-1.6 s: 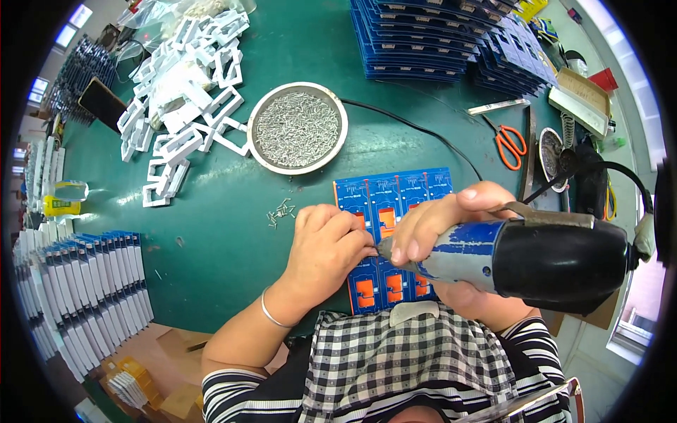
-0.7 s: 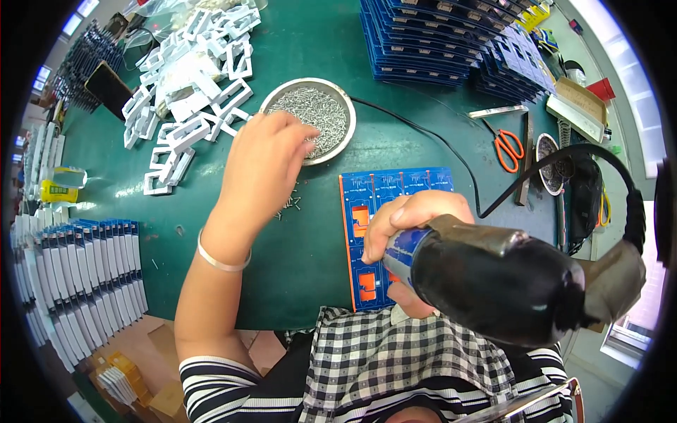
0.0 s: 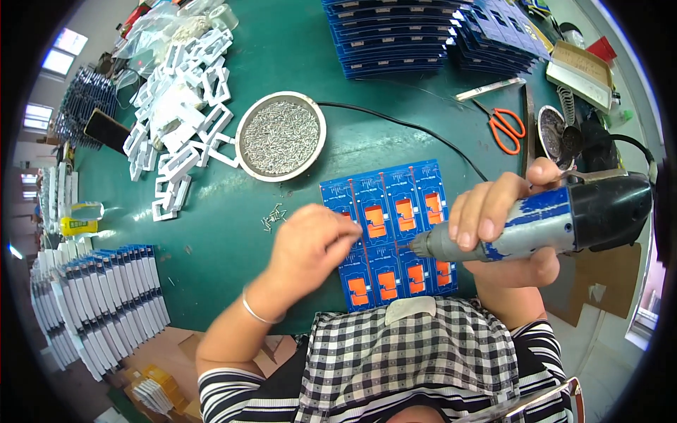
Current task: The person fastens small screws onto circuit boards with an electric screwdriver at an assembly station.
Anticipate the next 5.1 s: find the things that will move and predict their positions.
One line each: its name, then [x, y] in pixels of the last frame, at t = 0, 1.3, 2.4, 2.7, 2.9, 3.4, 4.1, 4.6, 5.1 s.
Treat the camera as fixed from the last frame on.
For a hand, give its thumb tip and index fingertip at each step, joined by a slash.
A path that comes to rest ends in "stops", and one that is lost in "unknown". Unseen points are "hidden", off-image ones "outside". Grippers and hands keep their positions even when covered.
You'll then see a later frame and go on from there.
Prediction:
electric screwdriver: [545, 222] [473, 257] [553, 212] [552, 212] [552, 211] [551, 225] [517, 244] [482, 248] [556, 211]
left hand: [350, 237]/[355, 231] [347, 238]/[353, 224] [275, 145]/[276, 139] [373, 244]/[379, 237] [381, 245]/[383, 237] [386, 242]/[385, 230] [386, 240]/[385, 230] [351, 204]/[354, 187] [288, 134]/[286, 130]
right hand: [558, 262]/[534, 150] [366, 297]/[378, 206] [562, 239]/[537, 146] [556, 236]/[532, 146] [554, 236]/[534, 144] [494, 276]/[501, 151] [422, 280]/[444, 188] [383, 303]/[389, 194] [555, 238]/[528, 148]

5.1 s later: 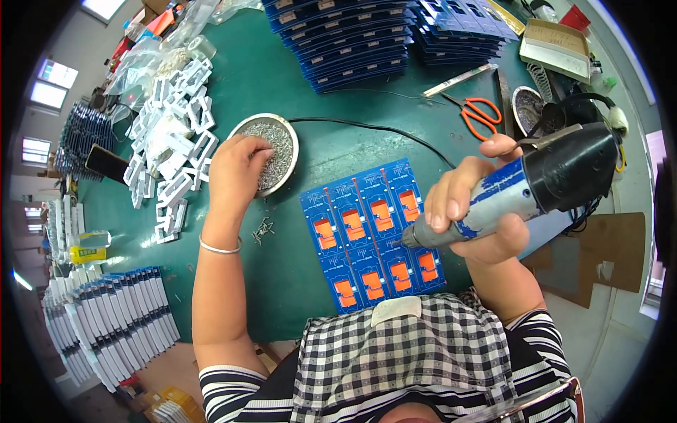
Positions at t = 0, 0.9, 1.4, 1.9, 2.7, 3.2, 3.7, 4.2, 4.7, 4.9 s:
electric screwdriver: [518, 190] [526, 194] [524, 193] [449, 160] [374, 188] [449, 148] [549, 200] [545, 203] [536, 201] [521, 198]
left hand: [268, 153]/[266, 150] [368, 248]/[371, 245] [366, 244]/[369, 242] [365, 247]/[367, 232] [339, 236]/[342, 218] [271, 159]/[270, 152] [248, 158]/[248, 151] [385, 242]/[383, 235] [391, 236]/[389, 228] [391, 238]/[387, 226]
right hand: [520, 219]/[480, 131] [544, 222]/[504, 128] [536, 224]/[497, 130] [365, 246]/[369, 137] [339, 256]/[341, 175] [425, 174]/[411, 126] [558, 219]/[536, 157] [545, 226]/[528, 162] [506, 238]/[505, 154] [464, 239]/[468, 159]

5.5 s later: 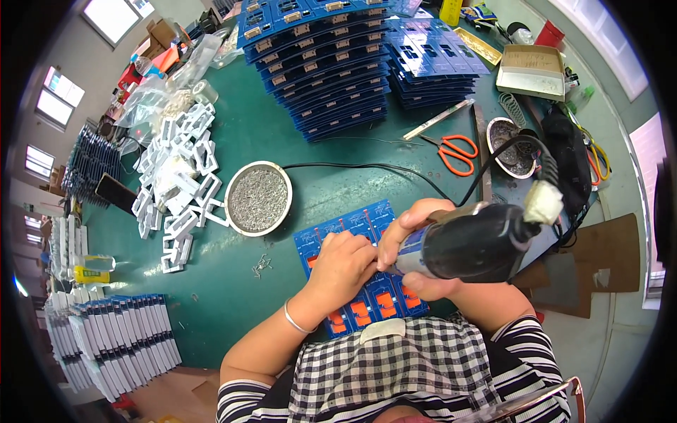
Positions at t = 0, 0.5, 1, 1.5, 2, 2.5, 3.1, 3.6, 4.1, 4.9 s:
electric screwdriver: [460, 245] [428, 227] [481, 204] [509, 222] [511, 216] [518, 238] [508, 233] [491, 238] [494, 245] [438, 192]
left hand: [376, 265]/[375, 259] [378, 264]/[374, 258] [378, 268]/[377, 258] [265, 203]/[261, 200] [330, 241]/[329, 229] [375, 277]/[381, 267] [380, 281]/[378, 274] [380, 281]/[378, 275] [379, 282]/[378, 274] [381, 268]/[381, 252]
right hand: [392, 284]/[389, 232] [373, 277]/[366, 211] [471, 224]/[453, 164] [503, 246]/[485, 180] [509, 239]/[491, 179] [524, 262]/[498, 190] [529, 258]/[493, 167] [499, 263]/[467, 179] [468, 298]/[466, 202] [370, 269]/[376, 180]

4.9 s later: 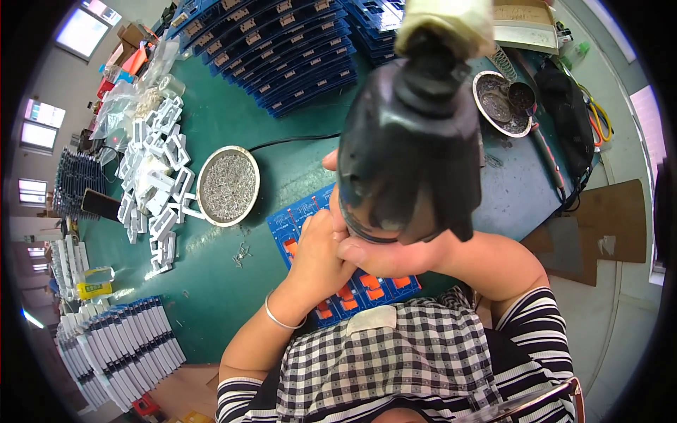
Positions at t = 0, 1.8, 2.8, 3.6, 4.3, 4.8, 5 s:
electric screwdriver: [407, 159] [472, 162] [550, 206] [528, 192] [455, 204] [452, 141] [496, 174]
left hand: [364, 247]/[362, 229] [236, 197]/[235, 192] [370, 237]/[375, 230] [382, 233]/[381, 226] [374, 235]/[371, 228] [240, 174]/[238, 168] [238, 167]/[236, 166]
right hand: [333, 259]/[328, 152] [458, 194]/[434, 130] [559, 229]/[539, 154] [467, 240]/[466, 140] [380, 276]/[367, 169] [444, 153]/[429, 101] [530, 162]/[491, 109]

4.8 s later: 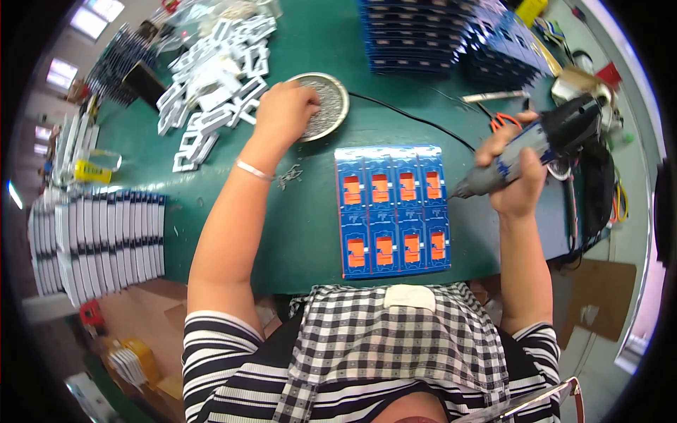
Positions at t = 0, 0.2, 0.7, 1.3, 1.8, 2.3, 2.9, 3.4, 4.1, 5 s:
electric screwdriver: [529, 148] [550, 185] [507, 210] [457, 208] [409, 219] [404, 234] [490, 188] [521, 218] [514, 218] [463, 227]
small metal screw: hidden hidden hidden hidden hidden hidden hidden [360, 215] [368, 243] hidden
left hand: [312, 107]/[312, 101] [314, 99]/[312, 98] [335, 243]/[330, 238] [342, 241]/[340, 235] [345, 242]/[341, 233] [311, 228]/[312, 213] [326, 102]/[323, 97] [350, 217]/[351, 208] [357, 245]/[359, 239] [362, 241]/[362, 232]
right hand: [524, 152]/[519, 113] [577, 182]/[560, 139] [516, 237]/[494, 153] [438, 267]/[428, 145] [360, 278]/[368, 176] [326, 275]/[317, 204] [501, 222]/[477, 132] [518, 245]/[507, 170] [514, 248]/[493, 170] [393, 252]/[416, 184]

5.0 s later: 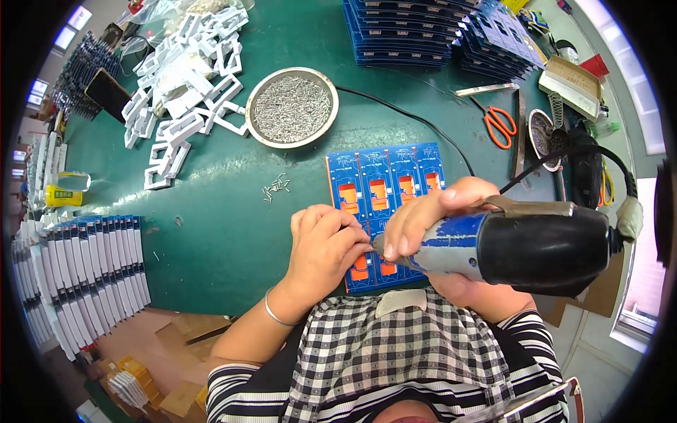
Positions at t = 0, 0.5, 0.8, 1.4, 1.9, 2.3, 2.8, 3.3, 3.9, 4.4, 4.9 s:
electric screwdriver: [497, 246] [473, 265] [442, 240] [540, 243] [531, 233] [527, 241] [535, 219] [531, 210] [533, 212] [533, 212] [521, 235]
small metal screw: hidden hidden hidden hidden hidden hidden [344, 225] [355, 241] [365, 247] [370, 248] [377, 245]
left hand: [362, 248]/[362, 239] [362, 254]/[365, 219] [366, 256]/[366, 214] [292, 107]/[292, 101] [289, 103]/[287, 97] [293, 102]/[288, 100] [336, 227]/[332, 222] [344, 246]/[346, 239] [354, 251]/[361, 243] [358, 251]/[363, 243] [367, 249]/[367, 240]
right hand: [422, 275]/[446, 201] [386, 296]/[405, 204] [353, 277]/[364, 210] [530, 271]/[523, 192] [525, 255]/[513, 181] [517, 264]/[510, 190] [528, 247]/[517, 170] [536, 231]/[509, 165] [536, 232]/[509, 165] [530, 241]/[505, 166] [486, 281]/[483, 175]

